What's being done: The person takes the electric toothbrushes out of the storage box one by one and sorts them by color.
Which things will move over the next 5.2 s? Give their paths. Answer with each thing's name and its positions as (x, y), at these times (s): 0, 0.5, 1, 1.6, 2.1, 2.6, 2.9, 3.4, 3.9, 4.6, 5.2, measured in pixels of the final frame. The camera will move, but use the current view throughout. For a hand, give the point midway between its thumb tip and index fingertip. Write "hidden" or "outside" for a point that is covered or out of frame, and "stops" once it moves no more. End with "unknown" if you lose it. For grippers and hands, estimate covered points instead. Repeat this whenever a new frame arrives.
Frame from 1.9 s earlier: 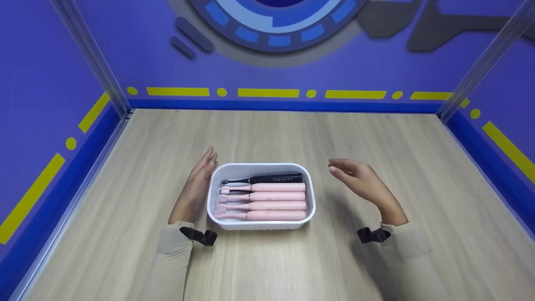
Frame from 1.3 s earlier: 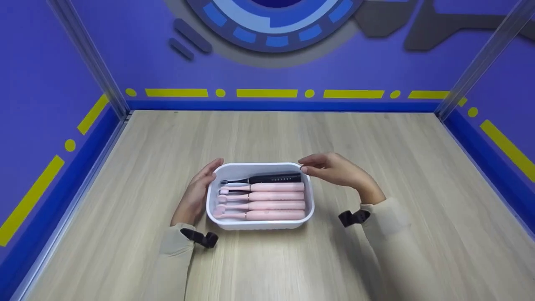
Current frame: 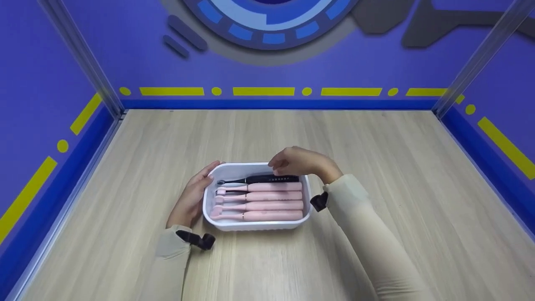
black electric toothbrush: (260, 179) (260, 179) (260, 179) (260, 178) (260, 179) (260, 178) (260, 178) (260, 178) (260, 177) (259, 174) (261, 163)
right hand: (276, 173) (274, 176) (273, 180) (279, 184) (276, 183) (276, 182) (276, 182) (277, 181) (278, 181) (279, 179) (281, 172)

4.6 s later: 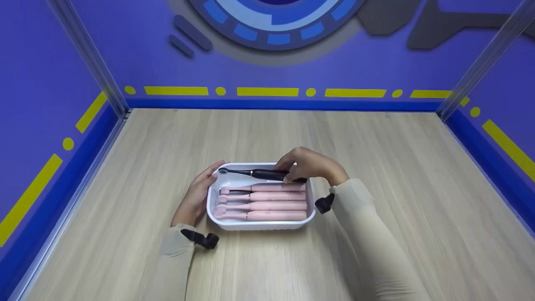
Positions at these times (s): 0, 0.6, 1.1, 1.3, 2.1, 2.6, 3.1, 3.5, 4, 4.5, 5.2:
black electric toothbrush: (263, 174) (266, 163) (275, 152) (282, 147) (310, 136) (321, 136) (328, 136) (330, 137) (329, 140) (329, 143) (330, 145)
right hand: (283, 179) (285, 173) (292, 163) (297, 160) (318, 152) (325, 151) (330, 153) (331, 154) stops

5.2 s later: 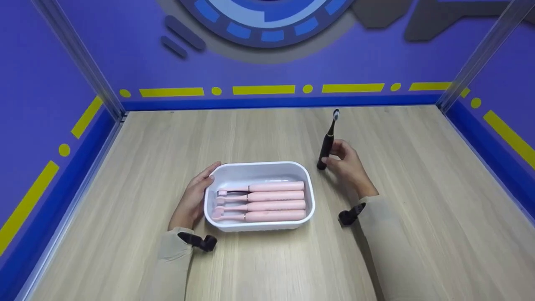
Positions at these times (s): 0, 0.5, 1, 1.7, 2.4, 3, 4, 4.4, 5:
right hand: (328, 155) (329, 156) (328, 156) (334, 158) (331, 171) (318, 171) (287, 173) (279, 177) (272, 184)

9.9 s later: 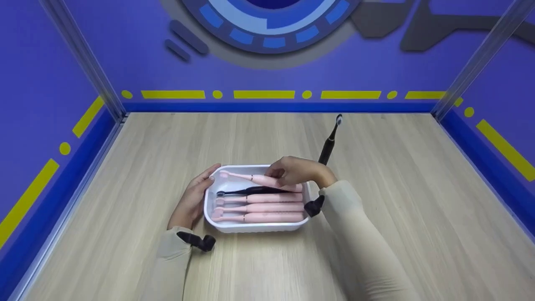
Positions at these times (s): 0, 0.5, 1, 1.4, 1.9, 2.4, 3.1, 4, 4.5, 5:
pink electric toothbrush: (263, 180) (265, 175) (267, 170) (271, 166) (279, 158) (289, 153) (305, 150) (327, 147) (334, 147) (343, 146)
right hand: (275, 185) (277, 181) (278, 177) (281, 172) (286, 167) (296, 162) (310, 158) (330, 157) (335, 156) (341, 158)

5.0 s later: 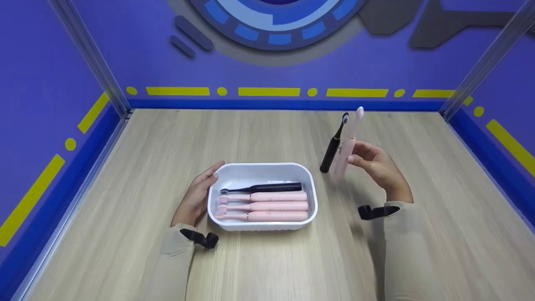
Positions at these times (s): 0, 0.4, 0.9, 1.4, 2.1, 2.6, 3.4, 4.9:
pink electric toothbrush: (349, 145) (355, 146) (356, 146) (351, 147) (359, 145) (373, 144) (396, 145) (397, 143)
right hand: (347, 157) (353, 157) (354, 157) (349, 156) (357, 154) (371, 153) (394, 152) (400, 152)

